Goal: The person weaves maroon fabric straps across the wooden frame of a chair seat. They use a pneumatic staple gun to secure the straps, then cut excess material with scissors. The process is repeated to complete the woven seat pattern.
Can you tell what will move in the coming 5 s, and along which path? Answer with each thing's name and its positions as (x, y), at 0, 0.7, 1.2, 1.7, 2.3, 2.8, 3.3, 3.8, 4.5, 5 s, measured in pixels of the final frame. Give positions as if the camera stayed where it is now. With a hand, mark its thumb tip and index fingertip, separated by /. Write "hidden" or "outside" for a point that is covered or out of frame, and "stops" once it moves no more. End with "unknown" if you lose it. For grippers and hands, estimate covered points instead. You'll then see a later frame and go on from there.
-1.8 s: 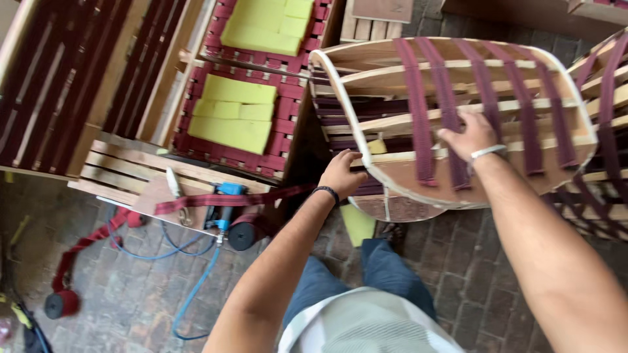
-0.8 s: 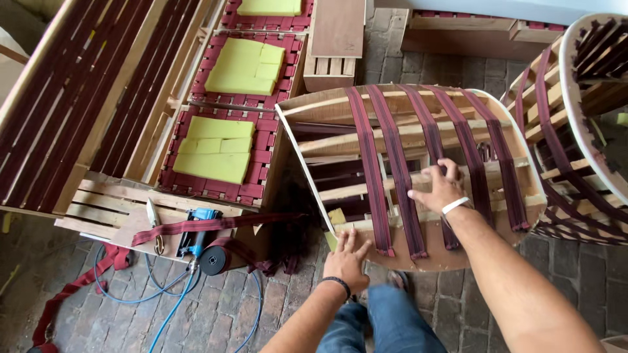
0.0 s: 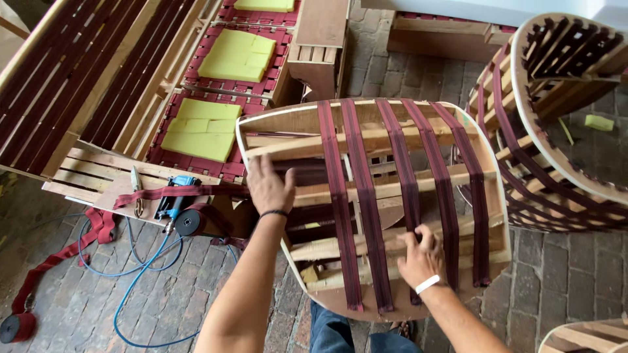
curved wooden chair frame: (375, 206) (355, 247) (364, 270) (377, 282) (374, 281) (376, 265) (387, 180) (416, 194) (393, 211) (389, 222)
left hand: (291, 172)/(263, 156) (335, 259)/(322, 259) (343, 338)/(332, 331) (328, 266)/(320, 243) (313, 268)/(310, 263) (317, 281)/(318, 277) (317, 251)/(320, 238) (354, 232)/(339, 199) (296, 288)/(290, 259) (273, 248)/(266, 227)
right hand: (403, 262)/(403, 240) (379, 272)/(389, 277) (362, 229)/(380, 202) (376, 267)/(384, 228) (382, 224)/(394, 223) (394, 209)/(395, 215) (408, 192)/(404, 208) (408, 271)/(402, 275) (374, 238)/(409, 213) (352, 230)/(381, 205)

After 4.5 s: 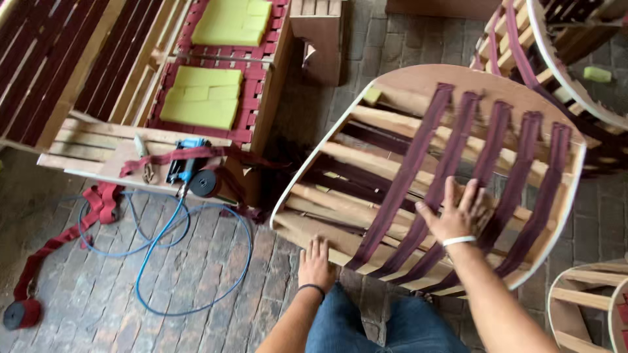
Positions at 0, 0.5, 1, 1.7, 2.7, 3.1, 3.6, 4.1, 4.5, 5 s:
curved wooden chair frame: (437, 178) (448, 190) (426, 189) (384, 183) (443, 196) stops
blue pneumatic staple gun: (188, 160) (188, 160) (188, 160) (184, 140) (143, 107) (171, 117) (216, 115) (278, 152) (364, 147) (450, 99)
maroon webbing strap: (194, 153) (194, 153) (194, 153) (194, 153) (188, 139) (208, 150) (252, 141) (305, 39) (362, 59) (370, 144)
left hand: (337, 268)/(326, 239) (311, 230)/(299, 210) (281, 214)/(280, 215) (211, 170)/(207, 171) (182, 139)/(183, 147) (206, 153)/(212, 152) (245, 123)/(247, 135) (314, 22)/(325, 28) (363, 51)/(374, 37) (388, 163)/(396, 165)
right hand: (421, 208)/(454, 179) (395, 202)/(422, 174) (364, 189)/(375, 161) (245, 177)/(247, 167) (193, 168)/(192, 158) (214, 169)/(217, 151) (245, 154)/(257, 140) (275, 179)/(281, 180) (353, 173)/(351, 174) (417, 133)/(421, 139)

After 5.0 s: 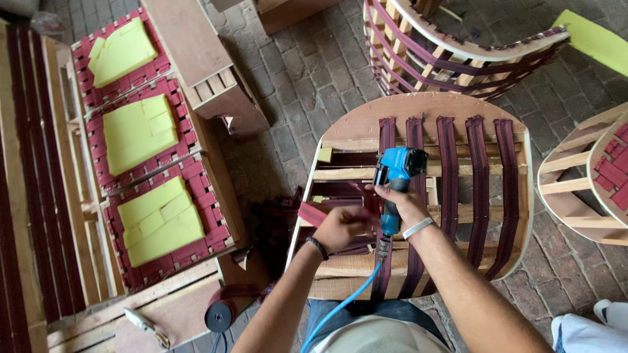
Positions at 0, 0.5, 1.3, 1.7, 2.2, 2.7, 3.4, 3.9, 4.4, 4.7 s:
blue pneumatic staple gun: (397, 181) (394, 181) (388, 131) (381, 131) (374, 125) (391, 150) (391, 155) (398, 229) (381, 321) (363, 305)
maroon webbing strap: (343, 214) (361, 210) (365, 146) (363, 145) (361, 144) (361, 166) (362, 199) (359, 204) (364, 194) (365, 193)
left hand: (372, 227)/(378, 221) (363, 193)/(363, 192) (364, 140)/(355, 143) (364, 138)/(357, 144) (364, 147)/(355, 144) (367, 175)/(373, 183) (356, 275)/(359, 287) (350, 279)/(351, 291) (350, 275)/(349, 283) (342, 273)/(348, 275)
right hand: (378, 191)/(383, 190) (376, 195)/(383, 187) (378, 142)/(383, 146) (373, 142)/(374, 143) (367, 137)/(369, 138) (382, 161)/(383, 163) (381, 166)/(383, 166) (379, 236)/(384, 236) (365, 325)/(369, 320) (351, 315)/(359, 318)

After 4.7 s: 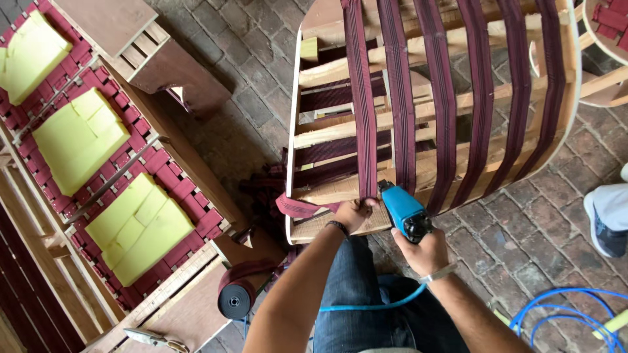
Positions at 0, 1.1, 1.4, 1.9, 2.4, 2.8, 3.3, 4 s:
blue pneumatic staple gun: (405, 214) (385, 216) (392, 229) (396, 218) (388, 216) (401, 229) (486, 225) (458, 201)
maroon webbing strap: (364, 108) (369, 109) (371, 111) (370, 110) (373, 110) (371, 106) (368, 89) (376, 91)
left hand: (367, 204)/(374, 204) (373, 203)/(378, 202) (372, 200)/(376, 201) (375, 195)/(376, 199) (372, 204)/(375, 204) (376, 199)/(379, 205) (367, 185)/(361, 185) (379, 167)/(374, 178)
right hand: (395, 228)/(404, 230) (378, 230)/(384, 225) (384, 243)/(390, 244) (385, 233)/(392, 235) (379, 234)/(386, 233) (390, 251)/(398, 250) (461, 235)/(464, 211) (441, 214)/(439, 210)

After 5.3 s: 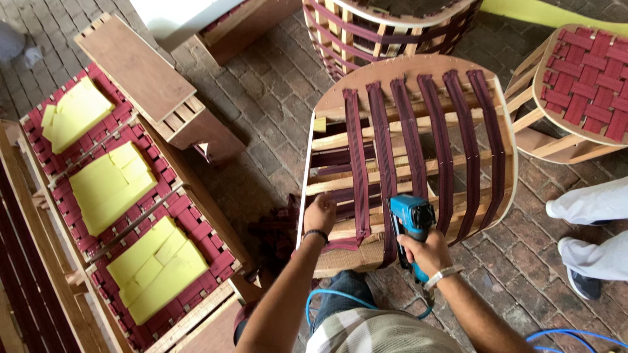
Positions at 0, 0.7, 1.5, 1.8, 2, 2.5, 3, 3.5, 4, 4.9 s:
curved wooden chair frame: (407, 162) (409, 156) (403, 152) (403, 154) (404, 156) (408, 156) (404, 143) (402, 144) (395, 142) (395, 132)
blue pneumatic staple gun: (412, 226) (388, 207) (383, 149) (374, 150) (375, 151) (431, 185) (425, 181) (419, 187) (391, 222) (418, 201)
maroon webbing strap: (358, 167) (358, 167) (358, 167) (358, 167) (358, 167) (358, 167) (356, 162) (353, 157) (357, 153) (350, 148)
left hand: (333, 202)/(330, 199) (330, 203)/(333, 182) (329, 208)/(333, 182) (330, 206)/(333, 180) (330, 207)/(334, 181) (334, 208)/(333, 184) (356, 236)/(339, 223) (344, 230)/(339, 213) (336, 234)/(339, 211) (342, 233)/(341, 214)
right hand: (402, 238)/(401, 230) (377, 216)/(378, 214) (373, 159)/(377, 162) (365, 160)/(368, 164) (366, 163)/(368, 163) (417, 191)/(419, 189) (417, 190)/(421, 187) (414, 203)/(417, 199) (402, 234)/(403, 230) (423, 218)/(430, 217)

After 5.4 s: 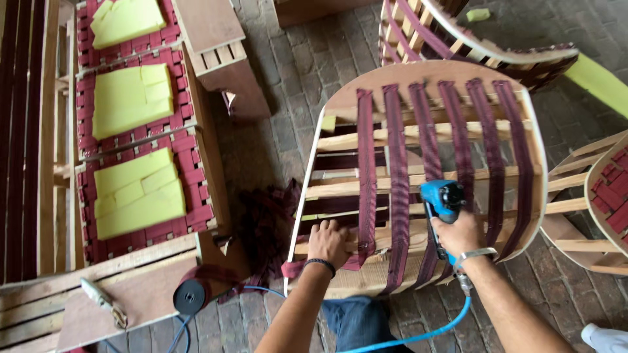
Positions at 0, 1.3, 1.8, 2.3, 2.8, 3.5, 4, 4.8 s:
curved wooden chair frame: (420, 176) (375, 104) (372, 75) (364, 61) (355, 32) (328, 40) (332, 65) (319, 72)
blue pneumatic staple gun: (444, 211) (367, 45) (340, 6) (337, 7) (362, 53) (328, 28) (373, 113) (351, 106)
maroon webbing strap: (367, 181) (316, 113) (318, 100) (324, 86) (323, 63) (304, 71) (305, 82) (294, 98)
left hand: (349, 251)/(347, 235) (341, 153)/(321, 145) (332, 147)/(342, 157) (351, 125)/(361, 131) (360, 105)/(368, 111) (354, 123)/(363, 129) (346, 124)/(354, 130) (336, 137)/(342, 144)
right hand: (434, 218)/(441, 223) (373, 58)/(378, 58) (342, 10)/outside (346, 24)/(341, 3) (358, 68)/(368, 71) (324, 37)/(331, 39) (367, 123)/(373, 122) (347, 118)/(352, 118)

